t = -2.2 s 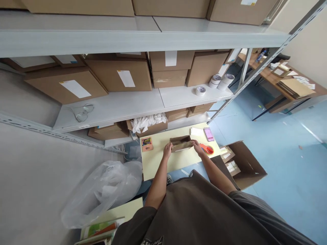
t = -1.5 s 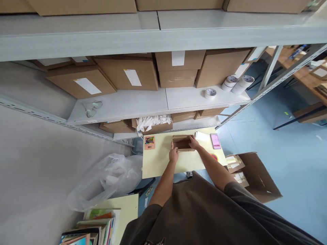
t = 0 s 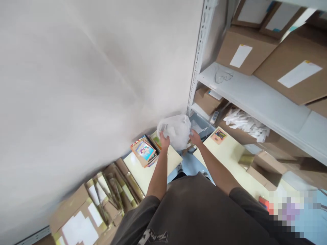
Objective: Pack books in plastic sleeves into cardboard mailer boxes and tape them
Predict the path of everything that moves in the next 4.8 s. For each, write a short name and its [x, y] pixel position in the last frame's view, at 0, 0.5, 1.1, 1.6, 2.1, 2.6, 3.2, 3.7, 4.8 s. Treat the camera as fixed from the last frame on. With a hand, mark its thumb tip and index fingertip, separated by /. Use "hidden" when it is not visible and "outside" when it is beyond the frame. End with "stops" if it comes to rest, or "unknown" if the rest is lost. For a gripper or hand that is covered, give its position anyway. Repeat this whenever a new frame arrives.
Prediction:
translucent plastic sleeve: hidden hidden [168, 131] [202, 136] [228, 169] [226, 173] [226, 170] [225, 169] [222, 162]
left hand: [168, 135]/[162, 130] [171, 136]/[164, 130] [172, 135]/[165, 130] [191, 144]/[188, 134] [223, 169]/[215, 166] [231, 162]/[229, 157] [220, 161]/[219, 160] [212, 162]/[215, 155] [214, 149]/[213, 141]
right hand: [189, 135]/[189, 129] [172, 133]/[171, 132] [173, 134]/[172, 131] [208, 144]/[212, 137] [242, 180]/[239, 178] [234, 187]/[234, 195] [243, 187]/[236, 190] unknown

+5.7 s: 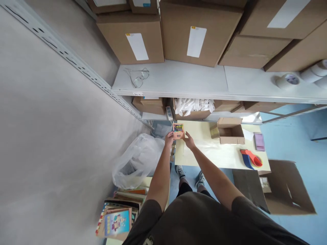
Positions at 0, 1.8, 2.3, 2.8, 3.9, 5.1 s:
small orange book: [178, 131] [202, 150] [202, 152] [201, 152] [204, 148] [201, 152]
translucent plastic sleeve: [204, 146] [208, 150] [204, 152] [201, 152] [204, 149] [201, 152]
left hand: [176, 134]/[175, 131] [208, 165]/[209, 158] [208, 168]/[210, 162] [197, 154]/[197, 154] unknown
right hand: [182, 138]/[183, 132] [209, 154]/[206, 154] [206, 157]/[204, 153] [207, 154]/[205, 150] [213, 156]/[209, 151] [209, 155]/[206, 151]

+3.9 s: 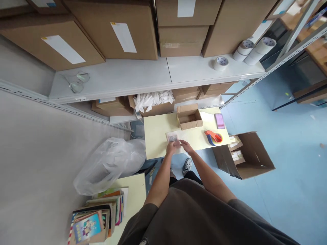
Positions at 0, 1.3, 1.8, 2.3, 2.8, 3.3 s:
small cardboard mailer box: [190, 118] [190, 118] [190, 118] [190, 118] [192, 119] [185, 123]
small orange book: [173, 139] [171, 143] [150, 129] stops
translucent plastic sleeve: [174, 140] [171, 143] [150, 128] stops
right hand: [180, 144]/[178, 140] [176, 144]/[175, 141] [153, 129]/[152, 127] [165, 134]/[165, 129] [199, 135]/[196, 132] [196, 130]/[192, 125]

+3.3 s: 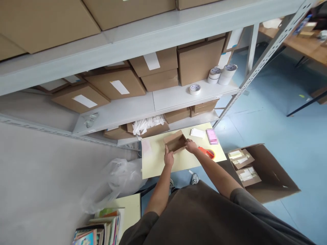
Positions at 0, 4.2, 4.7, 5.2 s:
small cardboard mailer box: [176, 142] [176, 150] [175, 150] [173, 149]
left hand: [173, 154]/[174, 153] [170, 166]/[165, 152] [166, 157]/[167, 156] [168, 153]/[167, 146]
right hand: [185, 148]/[183, 143] [187, 144]/[187, 135] [181, 144]/[181, 142] unknown

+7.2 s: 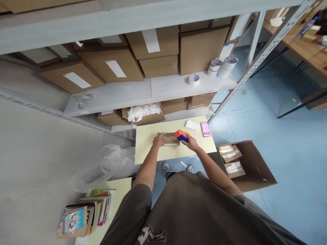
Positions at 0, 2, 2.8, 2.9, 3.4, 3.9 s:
small cardboard mailer box: [170, 140] [95, 167] stops
orange and blue tape dispenser: [181, 137] [167, 137] stops
left hand: [166, 145]/[164, 133] [151, 133]/[152, 133] [154, 136]/[155, 135] stops
right hand: [182, 141]/[184, 137] [160, 143]/[164, 144] [164, 146]/[165, 147] [164, 146]/[165, 147] [157, 152]/[160, 143] unknown

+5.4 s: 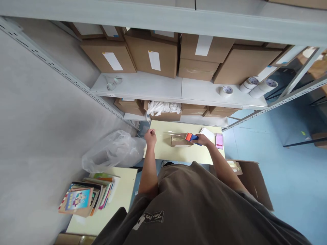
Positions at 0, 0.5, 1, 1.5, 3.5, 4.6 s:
small cardboard mailer box: [180, 140] [180, 140] [180, 140] [181, 139] [171, 140] [175, 138]
orange and blue tape dispenser: [192, 138] [190, 138] [190, 138] [190, 137] [173, 137] [192, 143]
left hand: [153, 130]/[155, 131] [156, 139]/[158, 140] [165, 141]/[166, 142] [171, 141]/[170, 141] [166, 133]/[169, 134] [162, 132]/[164, 135]
right hand: [191, 142]/[196, 141] [189, 142]/[193, 139] [189, 141]/[194, 139] [191, 140]/[195, 139] [169, 137]/[178, 136] [189, 141]/[196, 145]

